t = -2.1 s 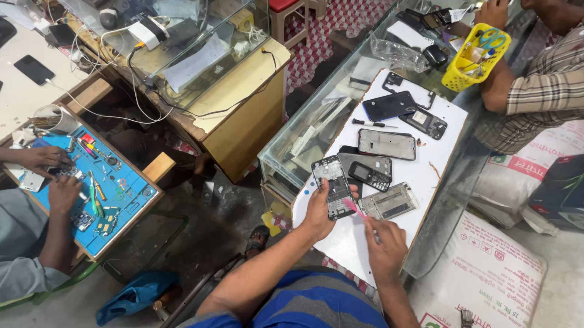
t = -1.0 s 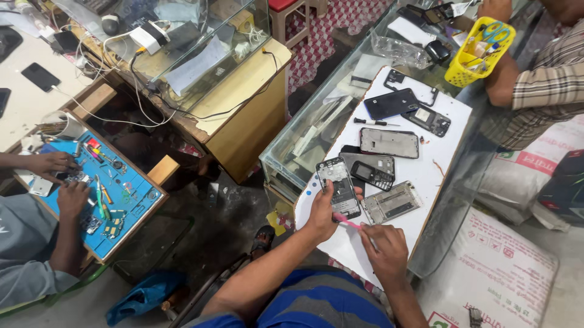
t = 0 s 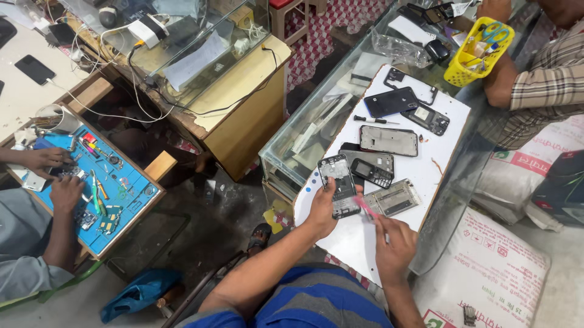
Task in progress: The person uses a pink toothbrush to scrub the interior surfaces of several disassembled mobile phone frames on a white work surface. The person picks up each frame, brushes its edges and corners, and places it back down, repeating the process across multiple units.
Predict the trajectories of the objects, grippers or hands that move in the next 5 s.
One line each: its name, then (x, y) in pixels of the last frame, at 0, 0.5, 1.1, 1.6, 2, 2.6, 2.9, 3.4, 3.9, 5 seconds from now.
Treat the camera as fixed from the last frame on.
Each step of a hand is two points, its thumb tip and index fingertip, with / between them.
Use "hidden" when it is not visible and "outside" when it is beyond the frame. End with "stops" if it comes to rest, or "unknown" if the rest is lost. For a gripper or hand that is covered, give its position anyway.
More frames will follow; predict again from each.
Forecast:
pink toothbrush: (373, 216) (373, 219) (371, 218) (358, 223) (361, 222) (375, 217) (368, 218) (368, 223) (359, 220) (363, 222)
right hand: (375, 223)/(379, 218) (373, 224)/(376, 217) (372, 223)/(376, 218) (361, 229)/(362, 224) (364, 228)/(367, 222) (376, 222)/(380, 216) (369, 223)/(372, 217) (371, 224)/(373, 219) (361, 227)/(364, 222) (367, 229)/(369, 225)

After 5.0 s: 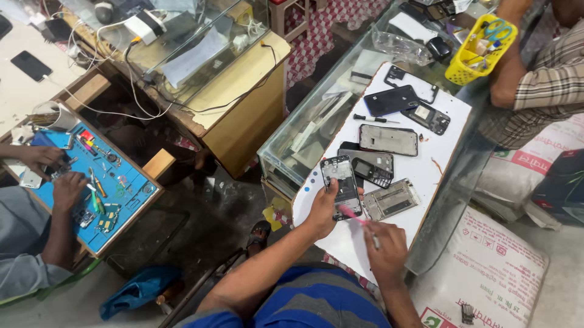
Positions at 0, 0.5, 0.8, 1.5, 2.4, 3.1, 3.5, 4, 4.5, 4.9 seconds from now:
pink toothbrush: (361, 222) (373, 217) (372, 218) (364, 222) (359, 221) (373, 218) (373, 219) (357, 226) (360, 225) (354, 226)
right hand: (365, 229)/(367, 225) (374, 223)/(378, 217) (374, 224)/(377, 218) (366, 228)/(369, 222) (363, 230)/(367, 224) (374, 225)/(376, 218) (374, 225)/(378, 219) (359, 232)/(362, 225) stops

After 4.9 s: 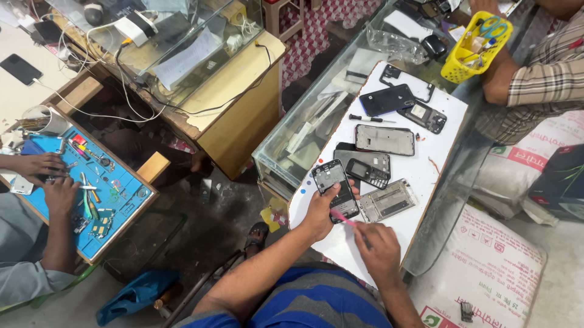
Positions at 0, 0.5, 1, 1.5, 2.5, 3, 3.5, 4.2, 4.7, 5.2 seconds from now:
pink toothbrush: (352, 225) (361, 220) (364, 217) (354, 223) (362, 218) (358, 220) (352, 223) (364, 216) (364, 218) (356, 221)
right hand: (355, 232)/(357, 225) (361, 226)/(364, 218) (366, 222)/(369, 216) (355, 229)/(357, 222) (363, 224)/(366, 217) (359, 228)/(361, 220) (354, 230)/(357, 224) (366, 224)/(369, 219) (366, 224)/(368, 217) (359, 229)/(361, 221)

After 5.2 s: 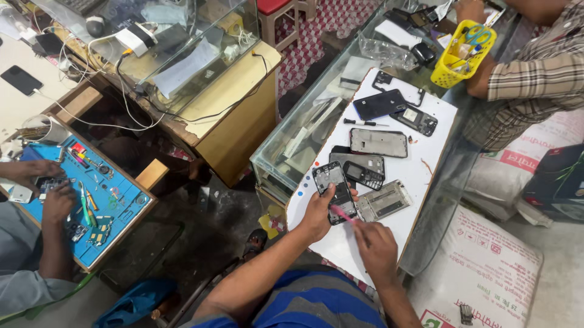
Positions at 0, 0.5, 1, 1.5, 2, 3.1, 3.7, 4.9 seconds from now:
black phone frame with silver inner plate: (335, 193) (337, 193) (346, 202) (349, 207) (354, 213) (352, 212) (351, 211) (356, 219)
pink toothbrush: (352, 222) (351, 220) (362, 217) (367, 215) (365, 218) (372, 211) (375, 209) (367, 218)
left hand: (332, 183)/(348, 186) (333, 184)/(350, 187) (344, 195)/(354, 209) (346, 195)/(363, 202) (354, 204)/(362, 205) (351, 201)/(357, 208) (347, 201)/(362, 209) (357, 210)/(353, 217)
right hand: (356, 229)/(357, 222) (356, 233)/(351, 220) (361, 226)/(360, 210) (367, 224)/(368, 210) (366, 227)/(367, 212) (373, 220)/(374, 206) (376, 220)/(377, 203) (369, 226)/(368, 212)

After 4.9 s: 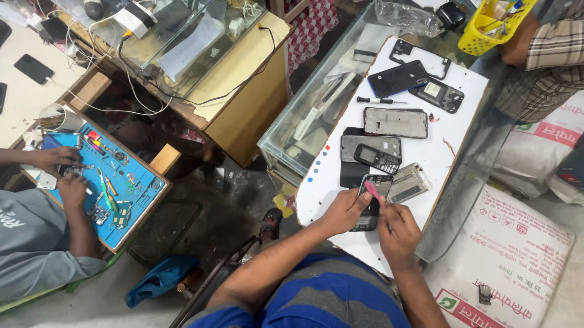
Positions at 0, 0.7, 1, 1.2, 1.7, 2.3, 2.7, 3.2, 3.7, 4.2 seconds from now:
pink toothbrush: (381, 201) (392, 198) (396, 193) (384, 199) (397, 192) (381, 199) (388, 198) (400, 194) (383, 199) (399, 194)
right hand: (383, 210)/(383, 196) (390, 206)/(392, 191) (393, 203)/(398, 189) (384, 207)/(386, 193) (395, 202)/(400, 187) (383, 209)/(383, 196) (387, 207)/(385, 198) (396, 203)/(400, 189) (384, 210)/(384, 196) (396, 203)/(399, 191)

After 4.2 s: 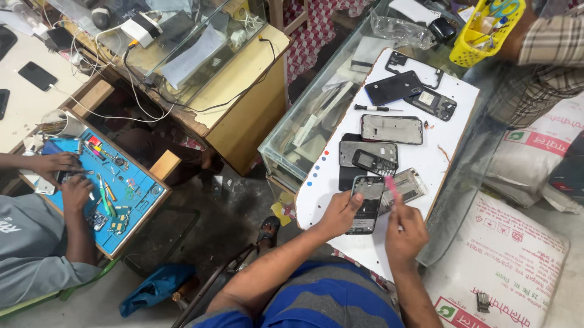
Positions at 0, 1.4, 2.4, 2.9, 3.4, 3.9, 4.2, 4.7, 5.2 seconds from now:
pink toothbrush: (396, 199) (397, 199) (381, 205) (385, 202) (380, 203) (390, 202) (390, 201) (380, 205) (376, 207)
left hand: (360, 193)/(366, 200) (363, 193)/(358, 208) (367, 196)/(366, 203) (362, 193)/(359, 205) (362, 193)/(359, 204) (364, 193)/(359, 205) (361, 193)/(362, 203) (365, 195)/(360, 206) (362, 192)/(359, 207)
right hand: (393, 208)/(396, 195) (393, 208)/(398, 194) (381, 209)/(385, 194) (385, 207)/(388, 193) (380, 210)/(381, 197) (387, 206)/(392, 193) (389, 206)/(393, 194) (378, 211)/(381, 198) (377, 213)/(378, 199)

